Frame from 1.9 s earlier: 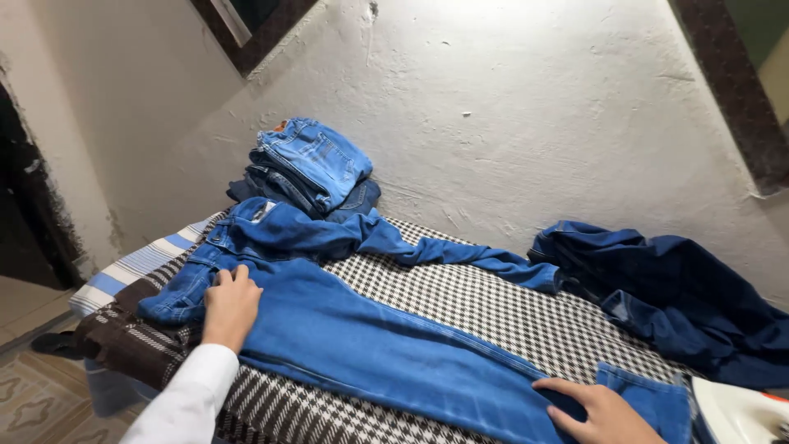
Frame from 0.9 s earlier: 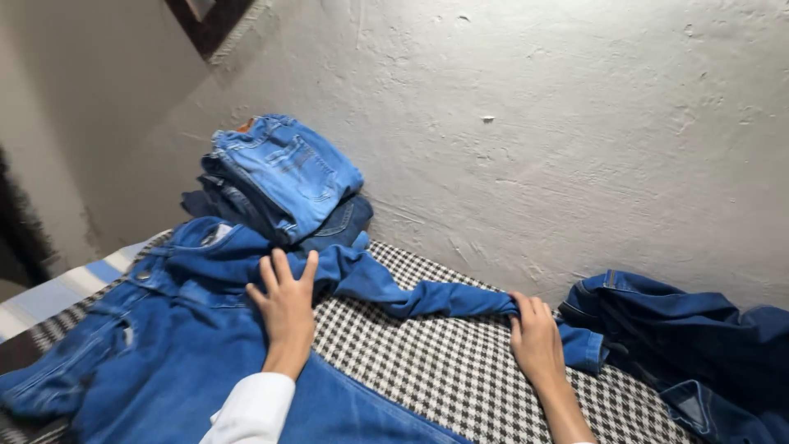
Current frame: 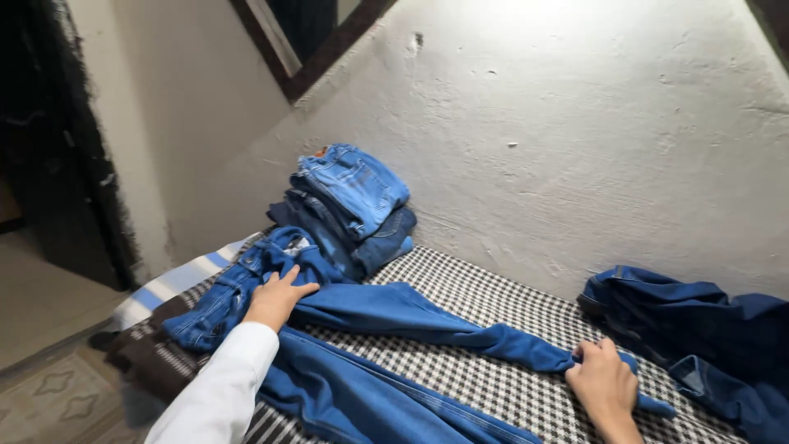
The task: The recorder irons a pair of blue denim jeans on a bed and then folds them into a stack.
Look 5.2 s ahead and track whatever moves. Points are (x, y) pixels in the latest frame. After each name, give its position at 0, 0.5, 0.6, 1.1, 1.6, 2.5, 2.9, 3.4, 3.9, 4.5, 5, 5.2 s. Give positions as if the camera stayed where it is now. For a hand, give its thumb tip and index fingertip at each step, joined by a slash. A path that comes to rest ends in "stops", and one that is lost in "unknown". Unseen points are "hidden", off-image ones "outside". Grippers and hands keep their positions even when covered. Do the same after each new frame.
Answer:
blue denim jeans: (333, 306) (355, 325) (376, 334) (378, 298) (377, 291) (372, 299) (378, 297) (379, 298) (377, 300) (372, 305) (371, 300) (364, 297)
left hand: (292, 298)/(316, 286) (356, 299)/(365, 265) (405, 318)/(415, 296) (475, 310)/(468, 307) (474, 302)/(472, 294) (430, 294)/(440, 279) (465, 287)/(477, 271) (476, 296)/(478, 288) (493, 329)/(486, 323) (465, 305)/(465, 302) (446, 292)/(449, 292) (432, 293)/(431, 292)
right hand: (581, 364)/(578, 352) (577, 365)/(580, 342) (581, 363)/(580, 351) (593, 343)/(590, 321) (549, 326)/(549, 308) (571, 362)/(586, 332) (660, 339)/(659, 340) (556, 336)/(563, 323) (568, 359)/(564, 353) (503, 343)/(518, 362) (471, 332)/(478, 320) (436, 333)/(448, 318)

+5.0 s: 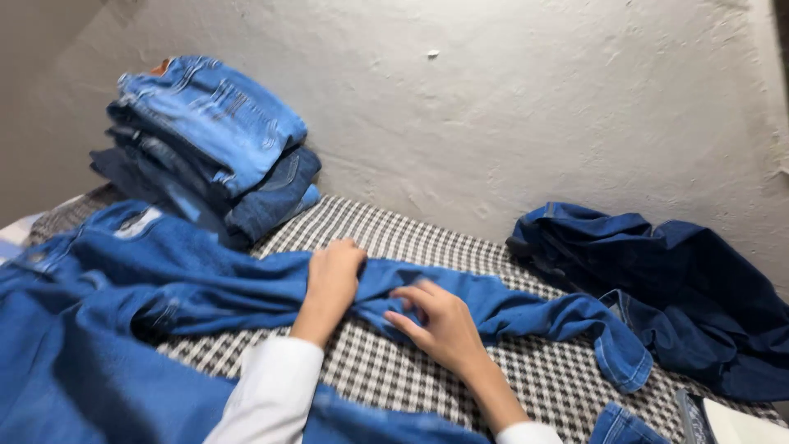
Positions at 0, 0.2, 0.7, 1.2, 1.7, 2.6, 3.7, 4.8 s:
blue denim jeans: (253, 294) (241, 291) (230, 297) (216, 299) (226, 285) (245, 289) (230, 315) (256, 310)
left hand: (357, 260)/(361, 259) (341, 264)/(340, 262) (329, 262)/(332, 260) (318, 264)/(322, 257) (321, 233)/(320, 233) (220, 249)/(225, 250) (150, 308)/(164, 304) (235, 263)/(226, 260)
right hand: (388, 318)/(397, 300) (344, 328)/(359, 305) (344, 326)/(343, 316) (328, 353)/(327, 341) (304, 350)/(305, 330) (277, 331)/(259, 323) (192, 405)/(194, 392) (364, 293)/(371, 284)

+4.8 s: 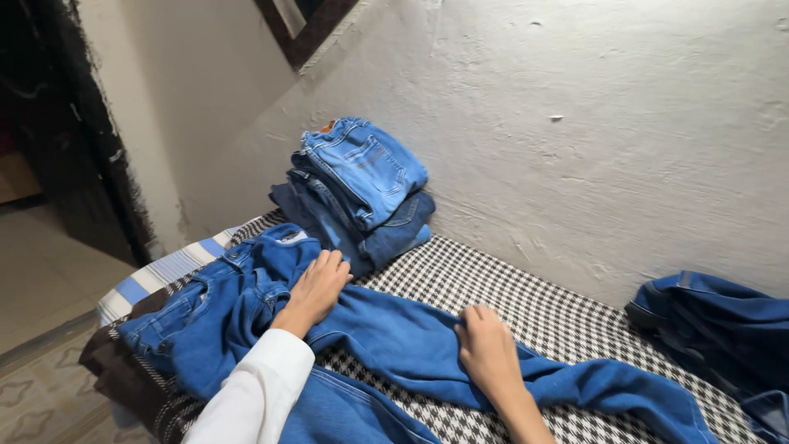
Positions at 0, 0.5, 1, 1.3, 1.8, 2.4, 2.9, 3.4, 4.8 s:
blue denim jeans: (364, 323) (347, 312) (440, 346) (476, 348) (460, 348) (458, 357) (437, 344) (412, 349) (343, 319)
left hand: (351, 280)/(345, 276) (427, 303)/(430, 293) (658, 395)/(645, 386) (692, 413)/(684, 403) (693, 437)/(694, 424) (706, 439)/(701, 431) (619, 391)/(608, 377) (585, 384)/(587, 356) (423, 307)/(423, 281)
right hand: (458, 327)/(466, 321) (495, 338)/(504, 318) (689, 421)/(709, 412) (699, 436)/(726, 433) outside outside (772, 443)/outside (662, 416)/(659, 401) (415, 357)/(411, 352)

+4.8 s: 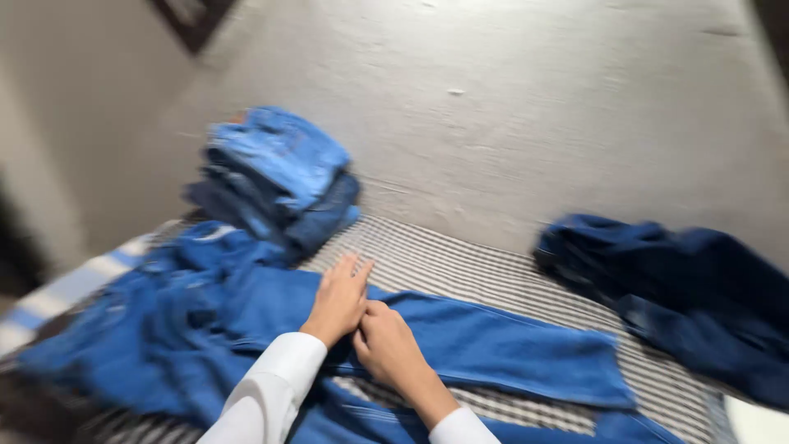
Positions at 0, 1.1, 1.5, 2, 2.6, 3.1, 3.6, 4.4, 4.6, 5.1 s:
blue denim jeans: (284, 308) (399, 320) (391, 314) (483, 350) (483, 350) (332, 322) (328, 329) (297, 333) (300, 330) (277, 360)
white clothes iron: outside outside outside outside outside (543, 356) (390, 286) (375, 294) (367, 278) (370, 328)
left hand: (362, 285)/(361, 262) (618, 396)/(617, 368) (600, 376)/(586, 338) outside/(755, 394) outside/(766, 395) (438, 318)/(434, 287) (315, 298)/(309, 274) (292, 292)/(295, 269) (289, 294)/(293, 273) (283, 295)/(290, 274)
right hand: (356, 329)/(353, 327) (647, 376)/(667, 384) (613, 367)/(639, 348) outside outside (551, 332)/(558, 307) (402, 260)/(403, 256) (388, 271)/(393, 261) (378, 255)/(383, 245) (387, 311)/(385, 295)

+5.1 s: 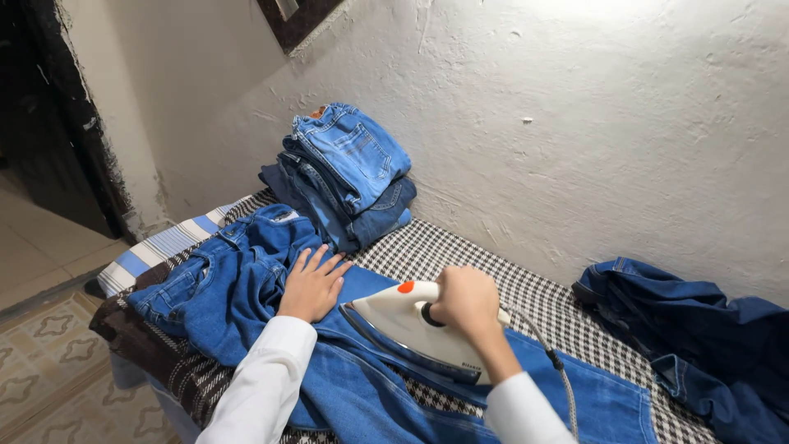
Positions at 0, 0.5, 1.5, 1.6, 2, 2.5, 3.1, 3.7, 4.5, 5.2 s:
blue denim jeans: (339, 339) (352, 324) (357, 322) (354, 322) (340, 337) (355, 331) (411, 322) (455, 341) (423, 332) (360, 309)
white clothes iron: (422, 327) (416, 288) (421, 278) (424, 288) (425, 331) (430, 307) (656, 424) (700, 431) outside (554, 379)
left hand: (341, 279)/(349, 261) (342, 276)/(346, 258) (344, 278)/(350, 260) (345, 279)/(350, 260) (344, 281)/(350, 261) (348, 288)/(350, 268) (568, 360)/(572, 340) (554, 355)/(558, 330) (530, 348)/(540, 330) (432, 322)/(443, 299)
right hand: (439, 314)/(438, 299) (434, 272)/(439, 261) (437, 262)/(443, 252) (439, 269)/(444, 260) (442, 314)/(446, 299) (444, 285)/(455, 279) (677, 414)/(679, 400) (727, 423)/(716, 404) (692, 425)/(679, 401) (580, 362)/(567, 343)

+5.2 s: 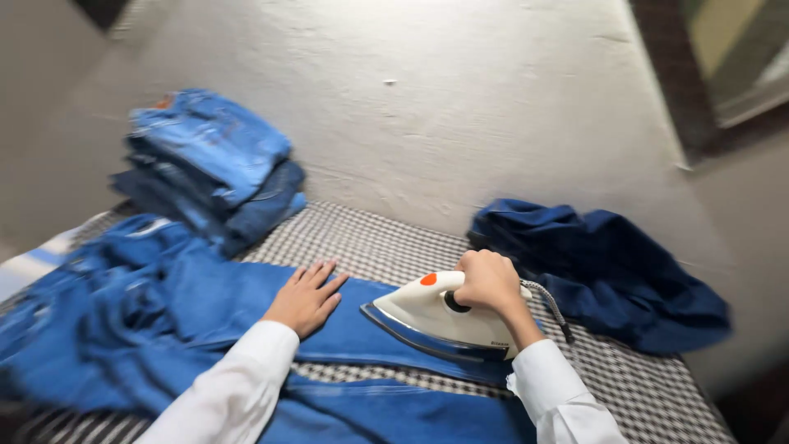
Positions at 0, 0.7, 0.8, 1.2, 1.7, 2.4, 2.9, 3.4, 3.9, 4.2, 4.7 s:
blue denim jeans: (240, 302) (238, 329) (231, 337) (253, 327) (238, 336) (259, 330) (305, 306) (397, 311) (313, 308) (255, 313) (256, 299)
white clothes iron: (444, 314) (302, 295) (303, 313) (318, 294) (322, 317) (324, 288) (557, 352) (647, 354) (654, 355) stops
left hand: (338, 299)/(346, 274) (225, 292)/(231, 275) (223, 294)/(228, 273) (236, 298)/(238, 275) (233, 293)/(234, 271) (238, 300)/(238, 276) (476, 315)/(479, 286) (570, 349)/(564, 316) (522, 338)/(517, 301) (355, 299)/(347, 269) (226, 266)/(240, 251)
right hand: (467, 295)/(455, 282) (321, 260)/(325, 253) (328, 278)/(332, 271) (338, 272)/(348, 262) (344, 289)/(348, 283) (343, 265)/(349, 253) (571, 333)/(568, 326) (660, 339)/(673, 332) (551, 304)/(554, 286) (385, 303)/(384, 289) (294, 269)/(298, 256)

